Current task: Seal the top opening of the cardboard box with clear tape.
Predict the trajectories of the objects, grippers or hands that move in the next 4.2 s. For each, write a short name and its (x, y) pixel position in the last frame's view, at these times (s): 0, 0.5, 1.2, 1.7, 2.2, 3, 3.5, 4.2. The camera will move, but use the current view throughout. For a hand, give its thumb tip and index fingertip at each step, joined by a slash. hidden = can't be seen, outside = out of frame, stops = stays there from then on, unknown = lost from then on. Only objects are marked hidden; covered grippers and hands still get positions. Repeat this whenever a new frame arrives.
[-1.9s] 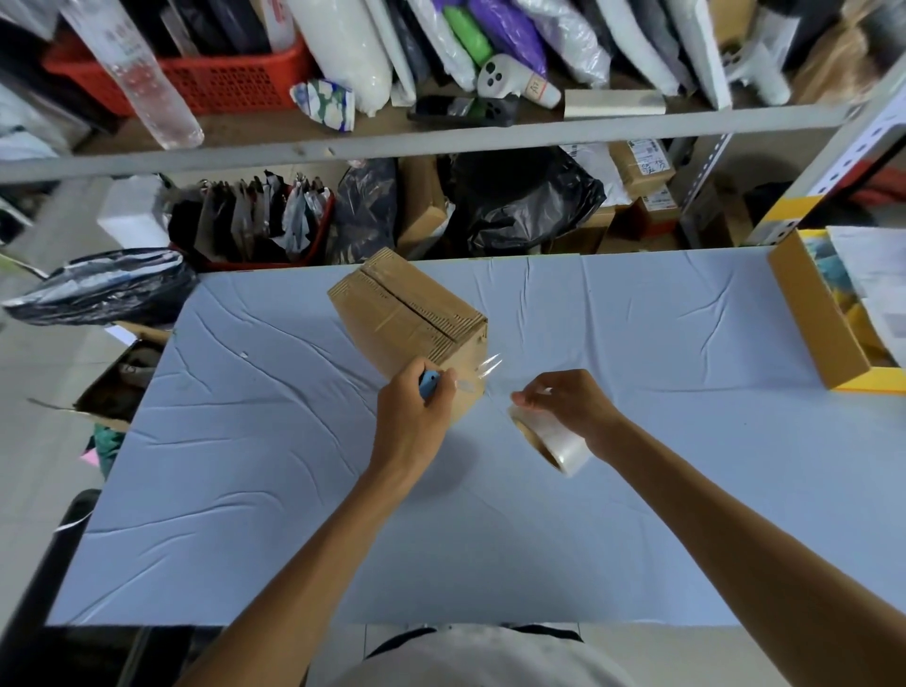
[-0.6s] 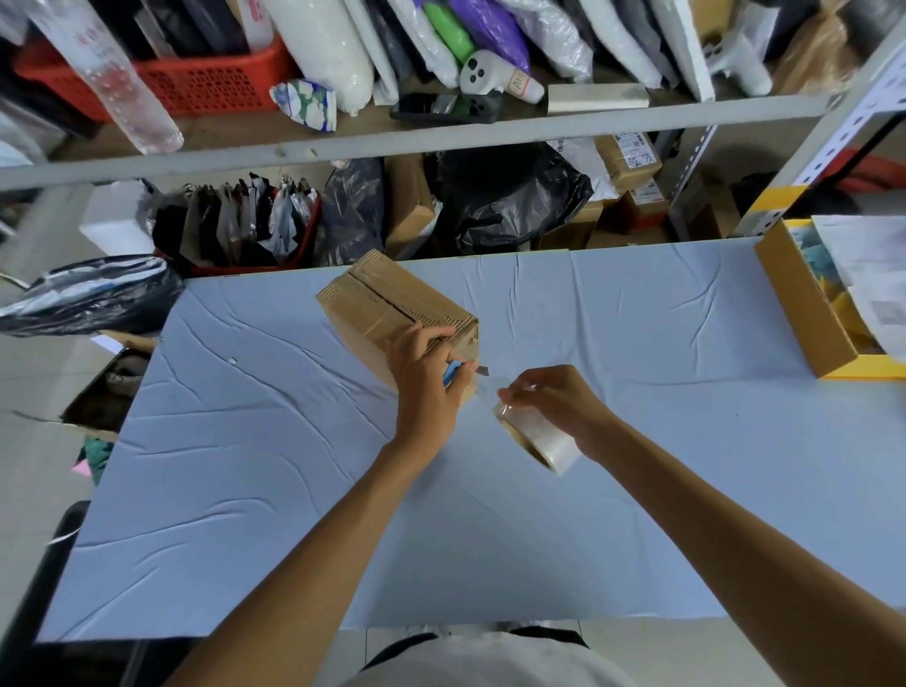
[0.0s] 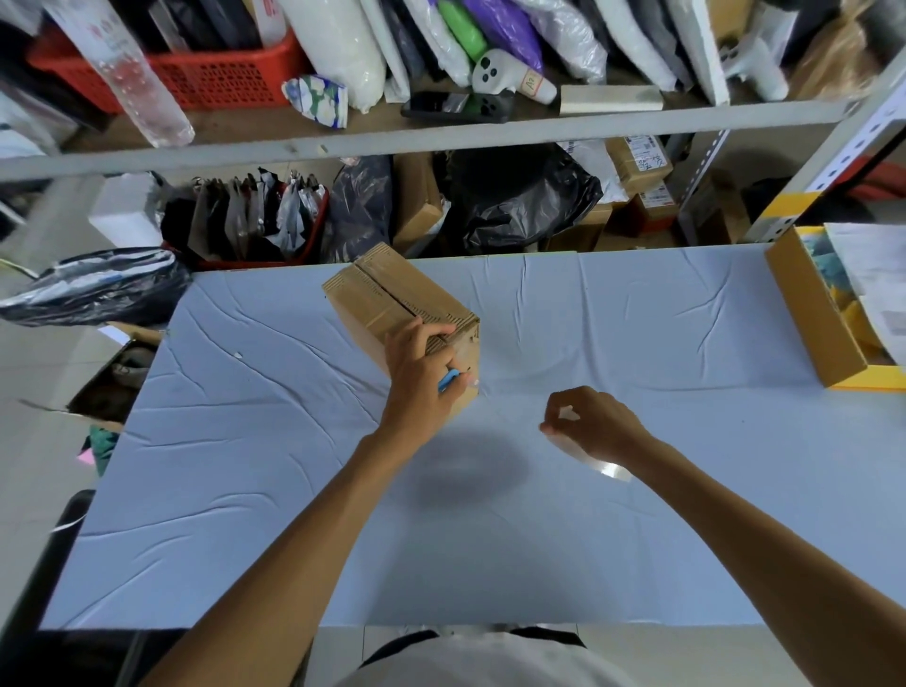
roll of clear tape: (587, 452) (572, 472) (563, 467) (555, 450) (540, 445) (556, 428) (560, 423) (537, 427)
small blue-handled knife: (450, 380) (453, 379) (455, 375) (454, 372) (451, 372) (446, 403) (439, 451) (417, 477)
left hand: (467, 372)/(453, 376) (467, 373)/(450, 375) (466, 370)/(449, 375) (465, 367)/(451, 372) (461, 365)/(449, 366) (461, 393)/(439, 404) (443, 455)/(429, 455) (440, 403)/(437, 408)
right hand: (540, 422)/(550, 431) (531, 446)/(526, 453) (521, 491)/(525, 464) (517, 463)/(520, 430) (523, 454)/(519, 418) (538, 440)/(537, 397) (519, 450)/(531, 414) (523, 427)/(518, 422)

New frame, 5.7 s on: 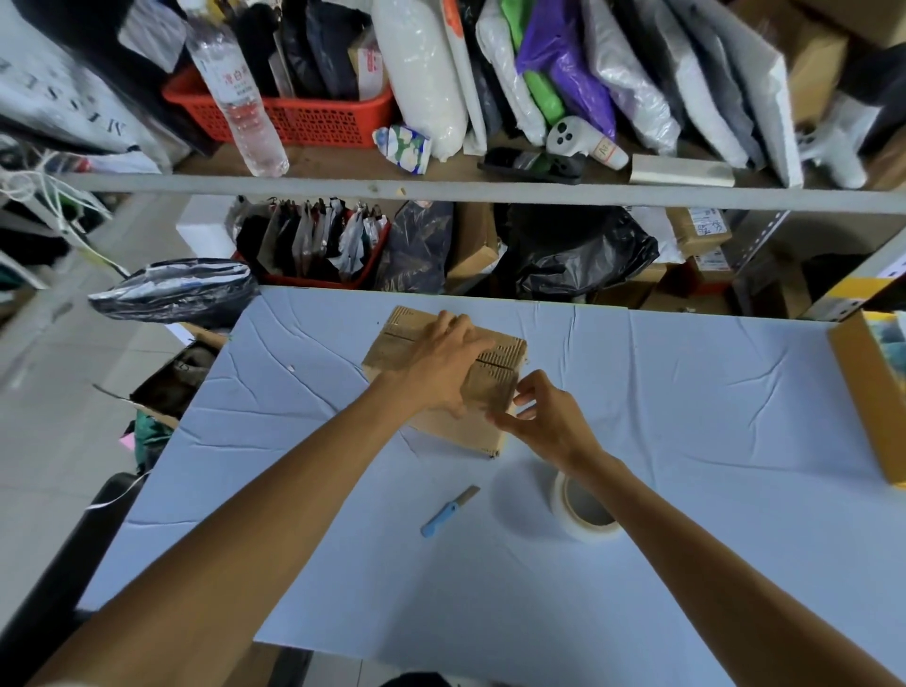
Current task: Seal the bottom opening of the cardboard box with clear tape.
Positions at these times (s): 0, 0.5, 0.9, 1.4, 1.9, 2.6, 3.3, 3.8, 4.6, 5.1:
brown cardboard box: (446, 378) (420, 389) (409, 396) stops
roll of clear tape: (589, 501) (589, 501) (589, 501) (589, 501) (589, 501) (586, 464) (552, 345) (568, 344) (537, 328) (540, 343)
left hand: (467, 411)/(493, 338) (467, 419)/(457, 327) (457, 443)/(454, 349) (468, 442)/(462, 347) (472, 438)/(459, 345) (486, 390)/(476, 332) (527, 324)/(525, 308) (552, 334)/(535, 310) (515, 334)/(511, 290) (499, 357)/(509, 298)
right hand: (484, 412)/(516, 392) (474, 412)/(498, 384) (463, 437)/(485, 399) (472, 438)/(491, 403) (472, 438)/(490, 408) (562, 481)/(570, 471) (539, 384)/(556, 378) (539, 379)/(549, 372) (553, 367)/(556, 315) (561, 336)/(561, 313)

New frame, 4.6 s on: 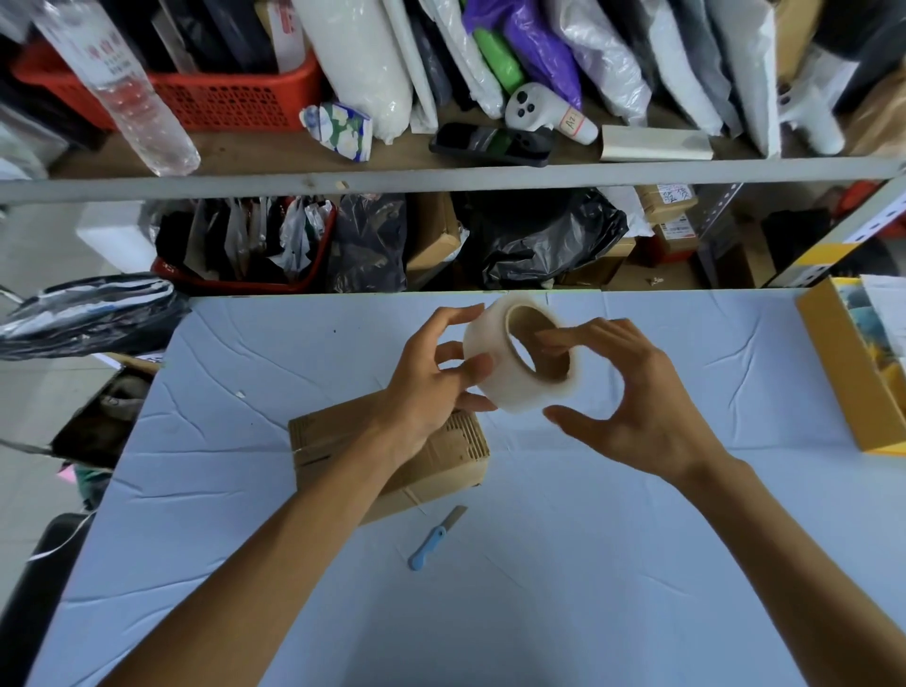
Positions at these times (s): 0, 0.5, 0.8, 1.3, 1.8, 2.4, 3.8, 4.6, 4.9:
roll of clear tape: (521, 353) (525, 370) (525, 366) (511, 371) (522, 390) (528, 407) (546, 381) (545, 401) (554, 382)
left hand: (497, 363)/(486, 308) (482, 392)/(487, 325) (489, 371)/(488, 317) (494, 390)/(476, 331) (529, 371)/(509, 317) (520, 333)/(520, 327) (513, 312)/(496, 325) (521, 350)/(511, 345) (475, 312)/(483, 330)
right hand: (546, 403)/(544, 341) (550, 362)/(547, 333) (575, 345)/(555, 329) (574, 340)/(568, 342) (542, 347)/(553, 317) (558, 379)/(550, 342) (589, 369)/(569, 323) (581, 385)/(558, 348) (599, 369)/(588, 324)

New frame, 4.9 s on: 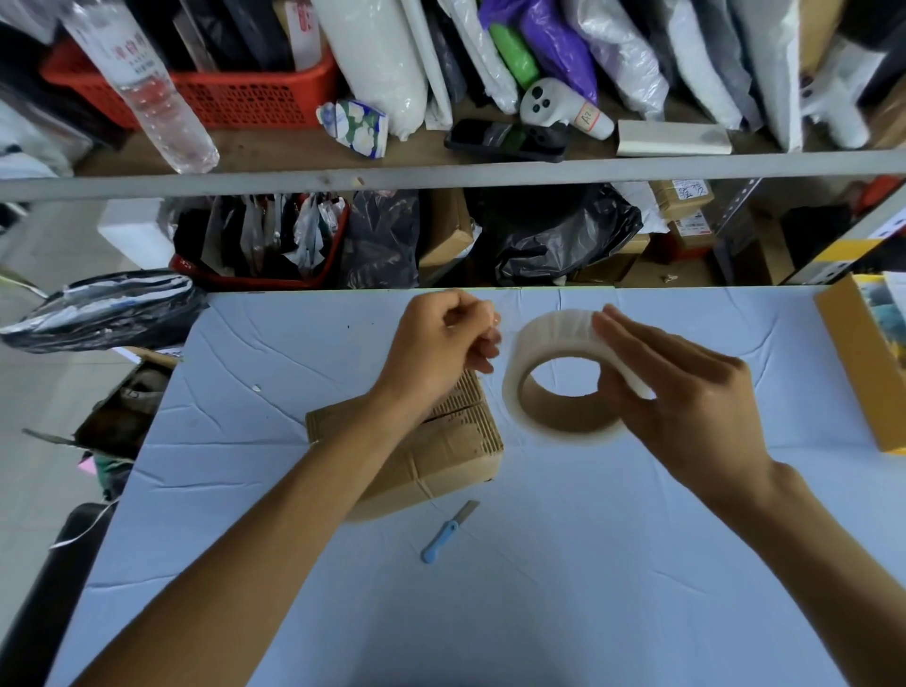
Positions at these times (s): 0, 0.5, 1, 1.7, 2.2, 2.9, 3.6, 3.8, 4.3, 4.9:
roll of clear tape: (572, 375) (588, 381) (591, 421) (593, 403) (579, 391) (588, 522) (570, 555) (568, 554) (562, 544) (565, 542)
left hand: (491, 306)/(500, 325) (497, 364)/(576, 281) (528, 373)/(528, 361) (496, 280)/(478, 291) (480, 297)/(469, 309) (457, 312)/(446, 317) (477, 345)/(461, 338) (476, 349)/(460, 344) (465, 386)/(468, 336) (506, 394)/(496, 388)
right hand: (616, 363)/(606, 318) (623, 360)/(613, 305) (597, 367)/(575, 348) (599, 411)/(581, 403) (592, 419)/(600, 421) (556, 468)/(616, 517) (540, 486)/(603, 536) (539, 486)/(598, 535) (532, 485)/(595, 524) (532, 483)/(592, 524)

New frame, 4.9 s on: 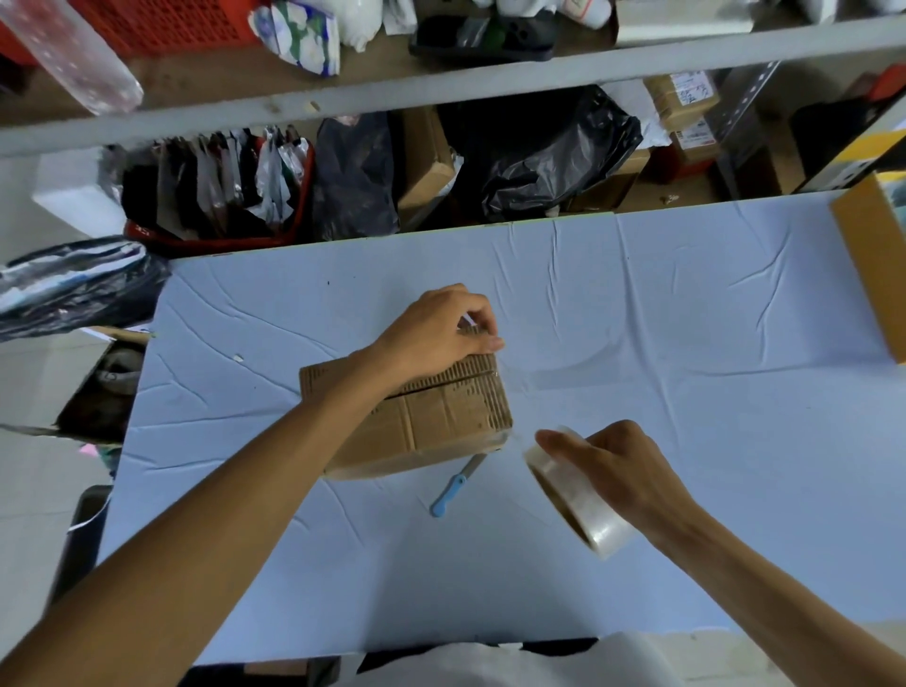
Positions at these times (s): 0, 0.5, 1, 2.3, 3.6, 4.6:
brown cardboard box: (409, 407) (401, 391) (395, 387) (392, 373) (387, 362) (387, 362)
roll of clear tape: (580, 492) (569, 447) (567, 440) (579, 495) (571, 500) (568, 502)
small blue-handled knife: (457, 483) (457, 483) (457, 483) (457, 483) (463, 478) (471, 436)
left hand: (506, 341)/(494, 334) (463, 296)/(456, 297) (458, 277)/(463, 266) (489, 379)/(489, 360) (469, 480)/(451, 467) (496, 426)/(482, 441)
right hand: (541, 433)/(609, 470) (535, 392)/(610, 433) (529, 387)/(602, 420) (530, 455)/(542, 462) (540, 451)/(539, 460) (536, 449)/(537, 462)

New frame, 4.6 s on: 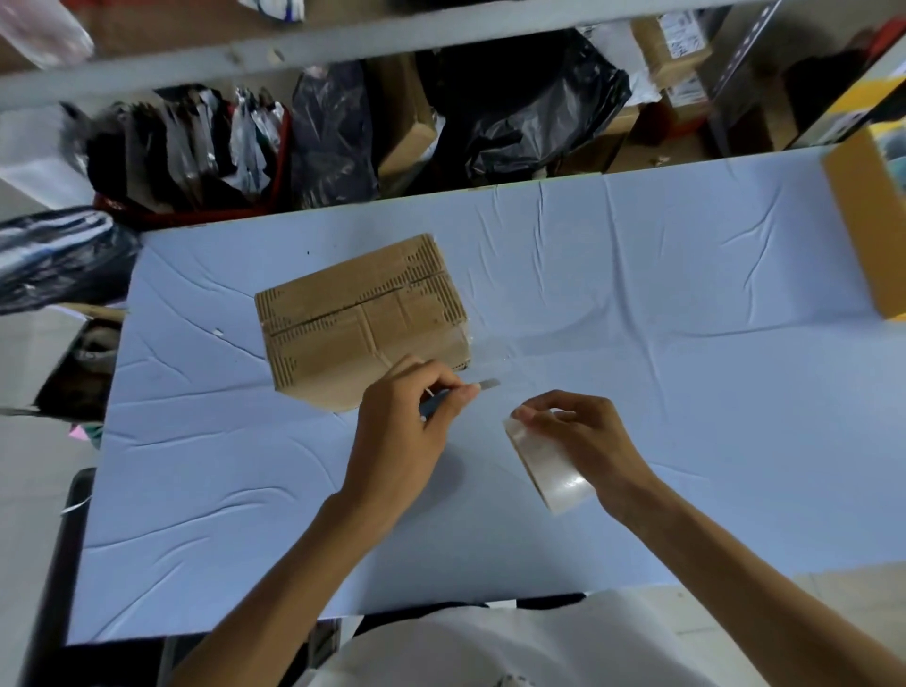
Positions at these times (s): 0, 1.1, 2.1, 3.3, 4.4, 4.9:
roll of clear tape: (551, 460) (553, 466) (588, 461) (572, 461) (566, 430) (581, 429)
small blue-handled knife: (450, 395) (464, 363) (449, 366) (444, 442) (430, 441) (436, 441)
left hand: (475, 384)/(462, 400) (480, 362)/(466, 367) (464, 367)/(453, 375) (454, 433)/(445, 445) (437, 430)/(425, 439) (426, 430)/(422, 437)
right hand: (518, 408)/(519, 422) (517, 410)/(516, 424) (551, 406)/(546, 413) (545, 423)/(545, 433) (550, 440)/(523, 418) (521, 430)/(530, 412)

